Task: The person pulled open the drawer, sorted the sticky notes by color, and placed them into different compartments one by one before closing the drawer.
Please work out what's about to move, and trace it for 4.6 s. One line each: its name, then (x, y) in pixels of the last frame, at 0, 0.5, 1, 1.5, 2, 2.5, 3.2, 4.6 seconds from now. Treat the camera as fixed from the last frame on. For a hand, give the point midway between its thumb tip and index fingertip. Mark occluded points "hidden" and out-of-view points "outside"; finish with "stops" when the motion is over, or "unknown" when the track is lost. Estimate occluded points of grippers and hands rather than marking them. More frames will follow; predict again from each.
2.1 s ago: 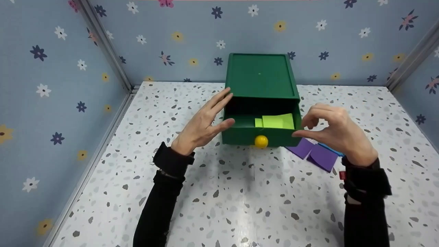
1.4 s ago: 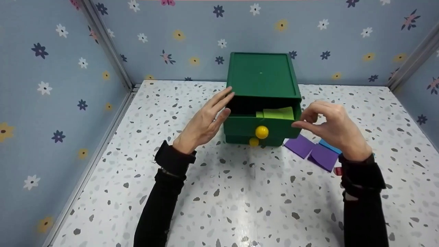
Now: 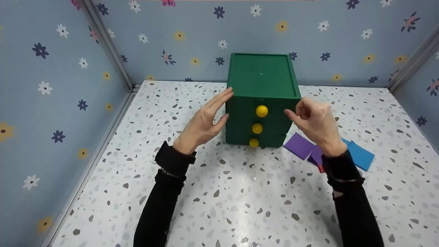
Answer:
green drawer with yellow knob: (258, 127) (258, 127) (256, 127) (257, 128) (257, 133) (257, 140) (258, 144) (258, 144)
right hand: (287, 113) (258, 129) (252, 128) (252, 131) (252, 140) (252, 151) (267, 147) (289, 141)

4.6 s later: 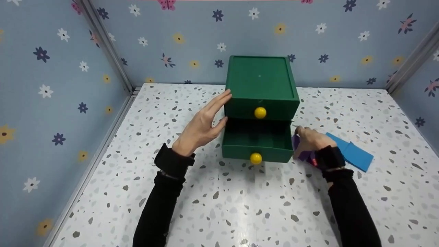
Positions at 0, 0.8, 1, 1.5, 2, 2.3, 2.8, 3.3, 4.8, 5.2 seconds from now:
purple sticky note pad: (298, 145) (303, 129) (306, 124) (316, 109) (305, 110) (290, 118) (275, 126) (273, 131) (264, 135) (264, 139)
right hand: (288, 143) (297, 126) (301, 120) (310, 110) (300, 114) (285, 121) (271, 131) (267, 136) (259, 137) (262, 134)

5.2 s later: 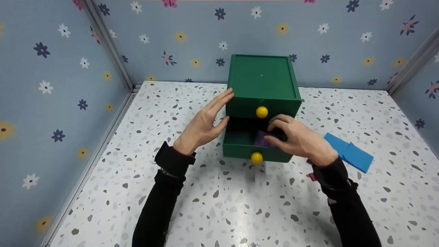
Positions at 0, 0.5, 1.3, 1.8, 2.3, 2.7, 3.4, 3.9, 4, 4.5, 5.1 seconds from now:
purple sticky note pad: (323, 161) (323, 161) (323, 161) (323, 161) (320, 162) (315, 159) (317, 124) (302, 132) (295, 136) (279, 141) (274, 142)
left hand: (226, 103) (226, 103) (237, 114) (234, 112) (234, 113) (234, 113) (233, 113) (230, 110) (230, 109) (227, 103) (228, 103)
right hand: (263, 133) (308, 113) (334, 119) (312, 140) (309, 159) (304, 146) (310, 121) (293, 131) (287, 134) (270, 141) (265, 140)

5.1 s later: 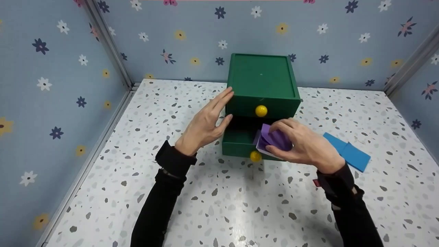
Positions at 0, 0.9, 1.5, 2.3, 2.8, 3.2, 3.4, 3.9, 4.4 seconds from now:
purple sticky note pad: (274, 140) (269, 136) (267, 134) stops
right hand: (264, 138) (263, 133) (261, 131) (256, 136) (254, 149) (253, 158) (253, 156) (253, 154) (253, 151)

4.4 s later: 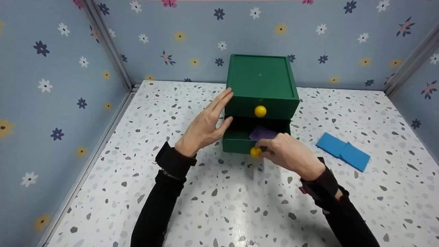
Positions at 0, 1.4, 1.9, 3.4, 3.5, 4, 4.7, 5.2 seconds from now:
green drawer with yellow knob: (257, 141) (256, 135) (256, 132) (256, 127) stops
left hand: (227, 102) (224, 101) (221, 100) (216, 104) stops
right hand: (252, 151) (252, 143) (252, 139) (251, 127) (251, 127) (250, 128) (246, 143) (245, 143)

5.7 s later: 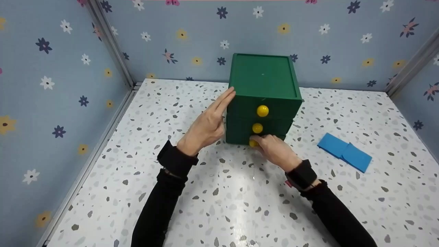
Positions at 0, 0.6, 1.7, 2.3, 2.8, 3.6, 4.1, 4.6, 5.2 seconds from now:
green drawer with yellow knob: (254, 139) (255, 141) (255, 147) (255, 152) (255, 155) stops
right hand: (247, 143) (248, 146) (249, 154) (249, 162) (247, 168) (304, 139) (320, 136) (322, 141) (316, 141)

